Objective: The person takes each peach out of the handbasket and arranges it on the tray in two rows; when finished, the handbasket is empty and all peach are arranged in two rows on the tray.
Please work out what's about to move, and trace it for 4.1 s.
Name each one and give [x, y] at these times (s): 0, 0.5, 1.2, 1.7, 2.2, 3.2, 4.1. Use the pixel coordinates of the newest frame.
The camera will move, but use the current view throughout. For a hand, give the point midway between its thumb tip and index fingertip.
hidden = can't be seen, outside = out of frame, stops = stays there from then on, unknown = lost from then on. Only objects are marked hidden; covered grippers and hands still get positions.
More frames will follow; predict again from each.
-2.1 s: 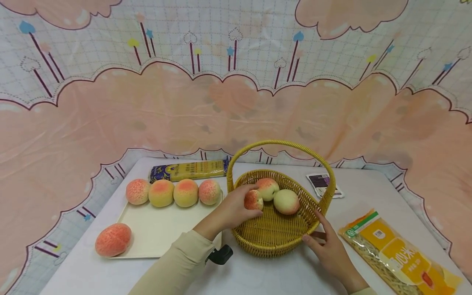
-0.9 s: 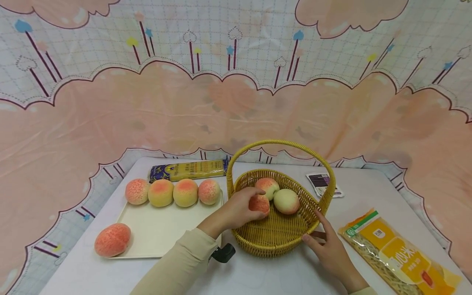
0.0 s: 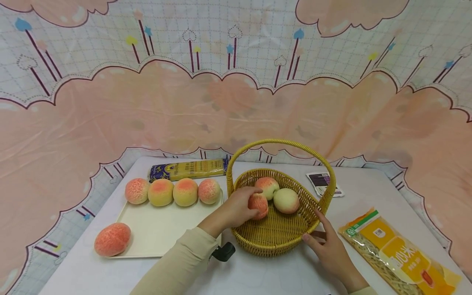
pink speckled peach: [257, 206] [259, 210] [263, 212] [264, 213] [261, 210] [248, 213] [194, 215]
left hand: [256, 200] [255, 201] [259, 208] [259, 209] [259, 206] [246, 206] [194, 209]

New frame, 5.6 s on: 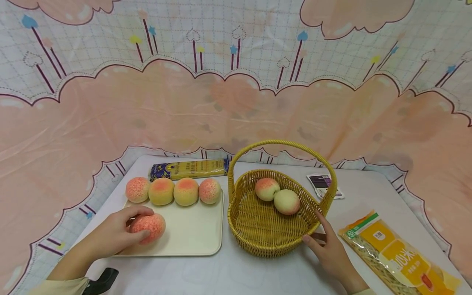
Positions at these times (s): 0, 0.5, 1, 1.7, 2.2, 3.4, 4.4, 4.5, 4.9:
pink speckled peach: [148, 228] [145, 233] [143, 237] stops
left hand: [149, 223] [148, 228] [146, 231] [147, 232] [150, 229] [151, 232] [244, 206] [253, 205] [279, 198]

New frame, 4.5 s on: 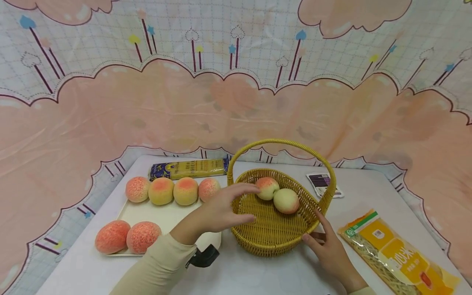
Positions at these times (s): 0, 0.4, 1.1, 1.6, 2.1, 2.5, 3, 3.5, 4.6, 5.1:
pale green and pink peach: [286, 201] [286, 201] [288, 201] [286, 206] [285, 208] [285, 210] [284, 209] [283, 212] [279, 212] [275, 210]
left hand: [252, 203] [279, 197] [288, 199] [284, 203] [282, 202] [283, 206] [284, 207] [284, 211] [278, 210] [276, 208]

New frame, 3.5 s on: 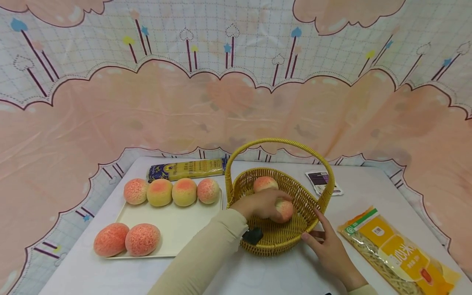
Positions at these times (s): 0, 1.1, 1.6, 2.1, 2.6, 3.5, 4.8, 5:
pale green and pink peach: [282, 211] [278, 211] [274, 210] [263, 212] [250, 219] [201, 218] [174, 231] [174, 232]
left hand: [283, 210] [276, 209] [275, 207] [264, 208] [251, 214] [201, 216] [174, 230] [175, 232]

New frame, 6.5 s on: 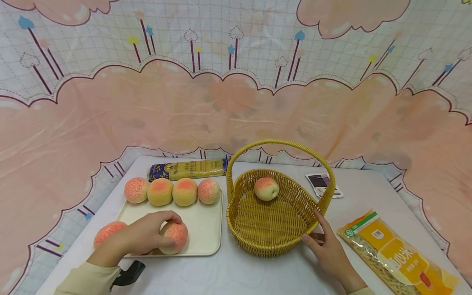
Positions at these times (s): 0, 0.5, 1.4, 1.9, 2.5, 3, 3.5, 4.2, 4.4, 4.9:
left hand: [175, 235] [174, 233] [176, 231] [174, 233] [173, 234] [185, 223] [231, 215] [270, 186] stops

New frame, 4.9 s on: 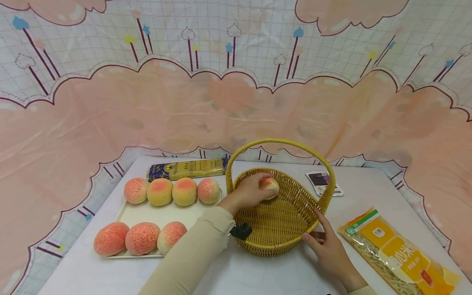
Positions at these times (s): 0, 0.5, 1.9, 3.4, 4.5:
pink and cream peach: [268, 188] [271, 194] [279, 206] [279, 208] [269, 214]
left hand: [269, 183] [272, 188] [276, 199] [280, 204] [268, 211]

